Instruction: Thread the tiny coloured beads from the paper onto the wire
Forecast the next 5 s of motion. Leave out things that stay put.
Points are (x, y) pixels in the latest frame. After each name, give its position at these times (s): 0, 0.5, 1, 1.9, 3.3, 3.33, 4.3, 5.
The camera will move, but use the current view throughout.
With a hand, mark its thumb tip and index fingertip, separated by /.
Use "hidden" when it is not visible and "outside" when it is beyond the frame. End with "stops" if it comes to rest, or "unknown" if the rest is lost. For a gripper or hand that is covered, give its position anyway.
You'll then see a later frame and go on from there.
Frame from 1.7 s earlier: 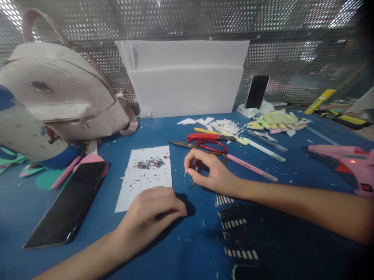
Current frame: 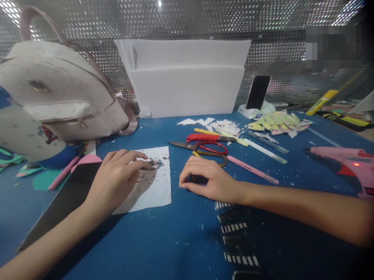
left hand: (136, 167)/(150, 169) (146, 170)/(150, 169) (149, 170)/(154, 171) (150, 167)/(155, 169) (153, 167)/(156, 170) (152, 167)/(156, 170) (152, 167)/(153, 171) (178, 203)/(180, 203)
right hand: (183, 187)/(184, 190) (182, 187)/(183, 189) (183, 186)/(183, 189) (182, 187)/(183, 189) (181, 188)/(183, 189) (181, 188)/(182, 189) (197, 149)/(196, 151) (188, 181)/(186, 183)

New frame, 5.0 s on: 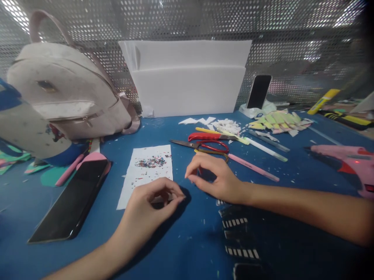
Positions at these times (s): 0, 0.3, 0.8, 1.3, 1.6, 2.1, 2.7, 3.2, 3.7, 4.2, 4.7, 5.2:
thin beading wire: (192, 181) (185, 186) (184, 190) (183, 192) (183, 197) (189, 177) (185, 199) (184, 189) (183, 190) stops
tiny coloured bead: hidden hidden hidden hidden hidden hidden hidden hidden hidden (147, 163) (178, 195) (177, 195)
left hand: (181, 198)/(182, 198) (178, 196)/(176, 186) (178, 192)/(174, 184) (177, 194)/(175, 184) (181, 197)/(178, 189) (186, 215)/(194, 220) (179, 199)/(184, 206) (160, 179)/(160, 178) (146, 172)/(147, 174) (145, 164)/(144, 168) (175, 194)/(174, 189) (173, 193)/(173, 183)
right hand: (190, 177)/(189, 179) (191, 185)/(190, 187) (190, 187)/(191, 191) (188, 189)/(188, 193) (186, 194)/(184, 197) (192, 173)/(191, 173) (185, 199)/(184, 197) (186, 189)/(186, 190) (185, 190)/(186, 191) (185, 189)/(186, 191) (188, 188)/(190, 191) (188, 191)/(191, 193)

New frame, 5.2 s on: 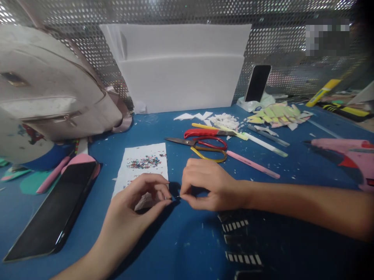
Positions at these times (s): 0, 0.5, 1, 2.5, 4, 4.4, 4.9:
thin beading wire: (178, 197) (177, 198) (177, 198) (177, 200) (179, 189) (183, 183) (178, 202)
left hand: (168, 197)/(167, 186) (168, 197)/(167, 187) (167, 199)/(167, 187) (167, 199)/(166, 187) (176, 204)/(172, 186) (183, 225)/(185, 222) (171, 203)/(169, 207)
right hand: (183, 195)/(187, 197) (183, 196)/(187, 198) (182, 196)/(187, 199) (183, 198)/(187, 202) (184, 189)/(183, 191) (188, 179)/(187, 181) (183, 200)/(178, 199)

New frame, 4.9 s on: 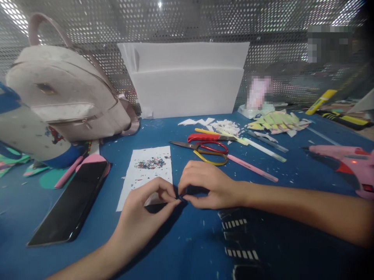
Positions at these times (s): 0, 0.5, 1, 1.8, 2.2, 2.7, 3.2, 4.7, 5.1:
thin beading wire: (182, 198) (181, 194) (182, 188) (181, 188) (183, 186) (184, 193) (183, 193) stops
left hand: (176, 200)/(174, 203) (164, 183)/(164, 182) (151, 174)/(150, 177) (150, 173)/(147, 176) (167, 189)/(168, 181) (169, 193)/(166, 176) (170, 194)/(167, 174) (171, 195)/(169, 179) (171, 195)/(169, 179)
right hand: (186, 197)/(182, 196) (184, 193)/(183, 194) (185, 186)/(186, 190) (186, 186)/(186, 190) (188, 186)/(189, 190) (188, 192)/(191, 194) (187, 193)/(191, 194) (187, 196)/(191, 199) (188, 196)/(190, 199)

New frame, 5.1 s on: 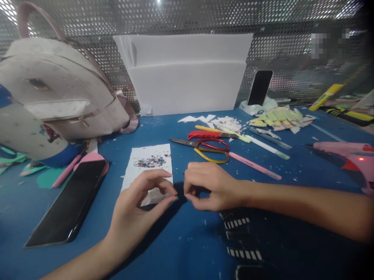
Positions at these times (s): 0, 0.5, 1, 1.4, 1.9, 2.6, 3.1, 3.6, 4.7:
thin beading wire: (183, 195) (183, 196) (182, 198) (183, 201) (185, 188) (181, 185) (184, 185) (188, 181) (189, 183)
left hand: (171, 194)/(169, 178) (173, 197)/(171, 180) (176, 198)/(175, 179) (179, 199)/(178, 182) (179, 203)/(181, 188) (174, 191)/(180, 182) (174, 192)/(177, 197) (178, 196)/(181, 204) (176, 193)/(176, 187)
right hand: (189, 196)/(192, 198) (189, 197)/(192, 199) (187, 197)/(188, 199) (187, 200)/(183, 200) (190, 191)/(191, 193) (189, 185)/(189, 190) (190, 184)/(190, 189) (191, 179)/(188, 181) (187, 180)/(188, 182)

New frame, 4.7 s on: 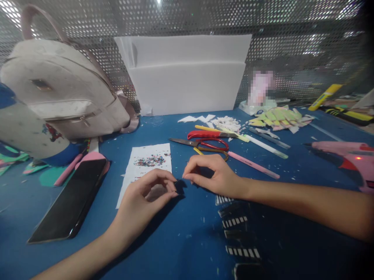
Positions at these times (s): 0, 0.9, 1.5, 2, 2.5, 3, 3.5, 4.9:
left hand: (175, 191)/(175, 185) (139, 162)/(144, 157) (128, 163)/(147, 154) (137, 162)/(146, 156) (142, 164)/(148, 158) (141, 162)/(147, 159) (141, 163)/(151, 156) (146, 166)/(153, 159)

